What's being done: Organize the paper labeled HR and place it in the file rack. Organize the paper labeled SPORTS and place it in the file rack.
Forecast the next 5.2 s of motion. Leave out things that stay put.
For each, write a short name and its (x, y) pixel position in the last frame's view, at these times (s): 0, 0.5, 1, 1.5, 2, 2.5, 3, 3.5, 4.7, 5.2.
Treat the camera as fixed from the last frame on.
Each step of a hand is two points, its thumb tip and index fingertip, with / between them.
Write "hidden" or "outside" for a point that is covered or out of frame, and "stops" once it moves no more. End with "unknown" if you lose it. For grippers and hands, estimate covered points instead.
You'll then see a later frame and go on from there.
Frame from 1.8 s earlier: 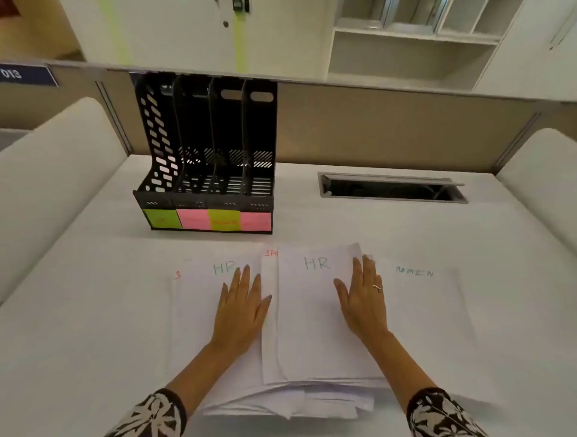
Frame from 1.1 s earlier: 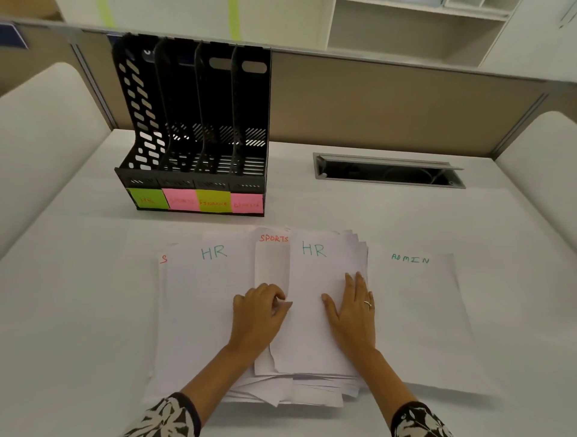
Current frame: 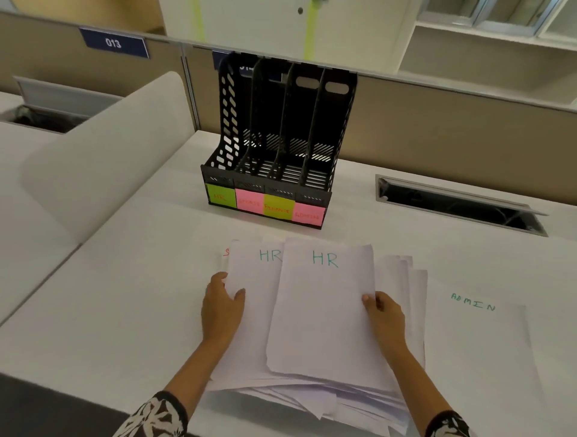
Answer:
white paper labeled HR: (326, 311) (328, 310) (344, 317) (324, 298) (343, 242) (340, 235) (279, 163) (227, 76) (221, 128) (221, 128)
white paper labeled HR: (251, 314) (222, 276) (283, 283) (322, 295) hidden hidden hidden hidden hidden hidden
left hand: (241, 289)/(226, 276) (178, 255)/(178, 259) (240, 261)/(239, 265) (289, 259)/(283, 253) (326, 232)/(320, 215) (315, 231)/(304, 222) (237, 191)/(226, 163) (215, 201)/(212, 163) (226, 246)/(212, 228) (241, 295)/(236, 300)
right hand: (366, 296)/(369, 313) (368, 296)/(372, 312) (372, 283)/(362, 296) (360, 291)/(360, 280) (368, 249)/(377, 243) (395, 210)/(392, 206) (332, 122)/(325, 127) (248, 35)/(244, 45) (289, 229)/(297, 219) (297, 324)/(325, 307)

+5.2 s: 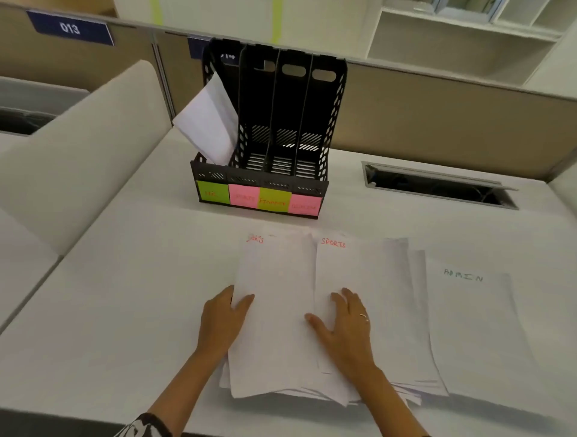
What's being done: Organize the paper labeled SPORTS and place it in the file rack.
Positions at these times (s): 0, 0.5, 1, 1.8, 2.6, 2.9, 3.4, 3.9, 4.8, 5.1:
white papers labeled SPORTS: (275, 311) (277, 298) (270, 306) (259, 292) (241, 287) (257, 303) (267, 285) (355, 291) (361, 303) (360, 303)
white paper labeled SPORTS: hidden hidden hidden (321, 299) (377, 265) (310, 278) (271, 290) hidden hidden hidden
white paper labeled SPORTS: hidden hidden hidden hidden hidden hidden hidden (271, 300) (282, 306) (242, 285)
left hand: (251, 293)/(247, 299) (247, 288)/(244, 282) (247, 287)/(238, 272) (217, 279)/(212, 272) (200, 276)/(204, 271) (224, 277)/(234, 273) (233, 268)/(230, 257) (253, 272)/(249, 262) (273, 267)/(267, 287) (228, 237)/(227, 245)
right hand: (311, 315)/(334, 296) (335, 304)/(333, 304) (307, 296)/(305, 288) (346, 289)/(375, 277) (417, 256)/(428, 274) (346, 263)/(346, 271) (309, 275)/(327, 259) (389, 289)/(388, 284) (397, 307)/(398, 303) (398, 306)/(396, 304)

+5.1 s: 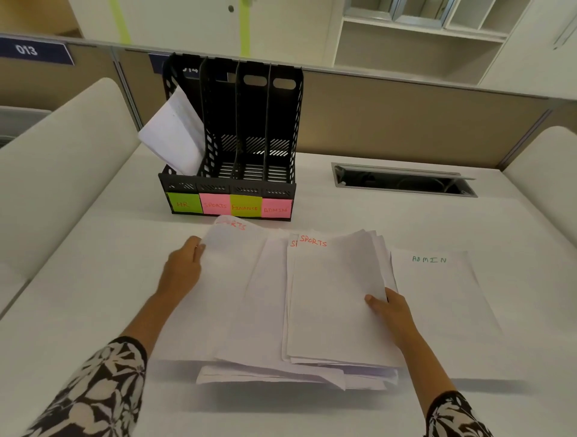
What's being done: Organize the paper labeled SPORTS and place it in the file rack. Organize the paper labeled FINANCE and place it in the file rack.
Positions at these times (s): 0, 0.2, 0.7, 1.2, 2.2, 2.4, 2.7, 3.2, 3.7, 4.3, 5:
white papers labeled SPORTS: (336, 297) (336, 297) (303, 276) (283, 262) (286, 227) (276, 217) (283, 224) (295, 231) (247, 123) (202, 113) (210, 142)
white paper labeled SPORTS: (216, 290) (191, 250) (260, 224) (283, 260) hidden hidden hidden hidden hidden hidden hidden
left hand: (199, 244)/(198, 252) (136, 218)/(138, 222) (198, 184)/(205, 191) (238, 224)/(229, 215) (263, 231)/(262, 222) (268, 232)/(263, 223) (267, 214)/(266, 203) (275, 226)/(270, 217) (199, 201)/(186, 163) (192, 212)/(183, 172) (187, 213)/(182, 175)
right hand: (367, 295)/(367, 293) (367, 294)/(366, 295) (334, 270)/(331, 264) (325, 260)/(314, 258) (314, 241)/(314, 243) (311, 234)/(308, 233) (313, 230)/(315, 228) (348, 178)/(351, 188) (281, 54)/(282, 77) (198, 64)/(206, 73) (206, 131)/(223, 130)

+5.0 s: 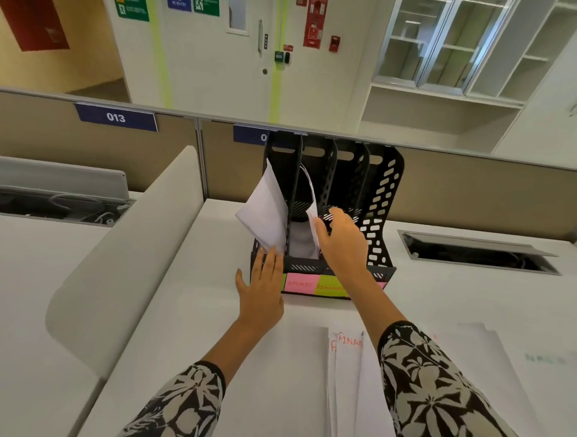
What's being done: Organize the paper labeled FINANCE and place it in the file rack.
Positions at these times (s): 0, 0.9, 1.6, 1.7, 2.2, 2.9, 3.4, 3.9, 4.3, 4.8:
white papers labeled FINANCE: (491, 427) (491, 427) (492, 424) (490, 424) (468, 420) (435, 427) (466, 431) outside outside outside
left hand: (277, 297)/(275, 255) (377, 396)/(353, 368) (448, 402)/(421, 395) (444, 399)/(425, 403) (406, 383)/(400, 376) (382, 376)/(370, 375) (380, 373)/(383, 379) (344, 379)/(333, 363) (345, 356)/(329, 333) (348, 345)/(346, 352)
right hand: (318, 216)/(330, 212) (427, 415)/(452, 389) (499, 403)/(519, 383) (507, 399)/(524, 385) (507, 388)/(508, 400) (464, 392)/(465, 384) (494, 381)/(497, 392) (472, 427)/(466, 408) (469, 426)/(466, 410) (469, 423)/(467, 408)

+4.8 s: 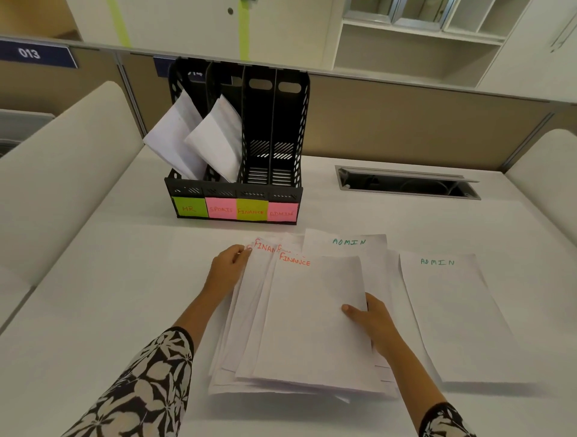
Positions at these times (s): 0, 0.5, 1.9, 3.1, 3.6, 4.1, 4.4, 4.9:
white papers labeled FINANCE: (317, 321) (317, 321) (297, 312) (320, 194) (318, 228) (314, 218) (315, 227) (304, 175)
left hand: (248, 251)/(249, 257) (246, 267)/(254, 281) (268, 266)/(255, 259) (304, 227)/(299, 206) (294, 230)/(293, 221) (298, 208)/(296, 194) (296, 227)/(292, 213) (261, 183)/(253, 160)
right hand: (342, 303)/(349, 296) (342, 303)/(348, 296) (339, 291)/(341, 285) (349, 225)/(348, 218) (342, 244)/(345, 247) (343, 227)/(348, 225) (347, 225)/(351, 230) (346, 129)/(344, 137)

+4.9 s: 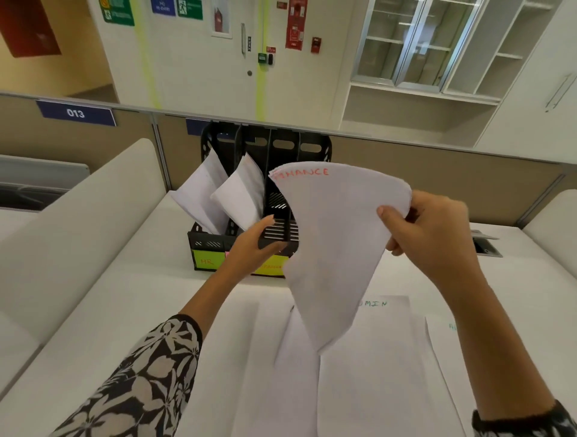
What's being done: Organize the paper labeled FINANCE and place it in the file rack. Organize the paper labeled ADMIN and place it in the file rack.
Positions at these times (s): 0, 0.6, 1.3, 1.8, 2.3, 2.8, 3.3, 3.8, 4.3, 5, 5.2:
white papers labeled FINANCE: (335, 243) (289, 169) (277, 199) (271, 196) stops
white paper labeled ADMIN: (374, 369) (374, 369) (374, 369) (374, 369) (368, 370) (391, 379) (396, 380) (381, 359) (255, 361) (215, 366) (220, 366)
white paper labeled HR: (293, 383) (293, 383) (293, 383) (293, 383) (293, 383) (303, 388) (229, 367) (181, 366) (130, 381) stops
white paper labeled ADMIN: hidden hidden hidden hidden hidden hidden (297, 376) (297, 376) (297, 376) (347, 342) (354, 319)
left hand: (287, 243)/(278, 219) (257, 273)/(247, 233) (255, 273)/(245, 234) (278, 316)/(273, 290) (307, 374)/(284, 338) (272, 360)/(262, 347) (188, 345)/(174, 336) (144, 355)/(126, 328) (238, 332)/(232, 320) (194, 337)/(196, 336) (198, 333)/(201, 334)
right hand: (384, 205)/(381, 212) (305, 135)/(309, 142) (273, 209)/(281, 205) (334, 276)/(336, 267) (375, 372)/(416, 356) (438, 380)/(443, 373) (431, 372)/(435, 375) (436, 354)/(432, 351) (322, 340)/(316, 337) (394, 335)/(389, 343) (405, 313)/(399, 318)

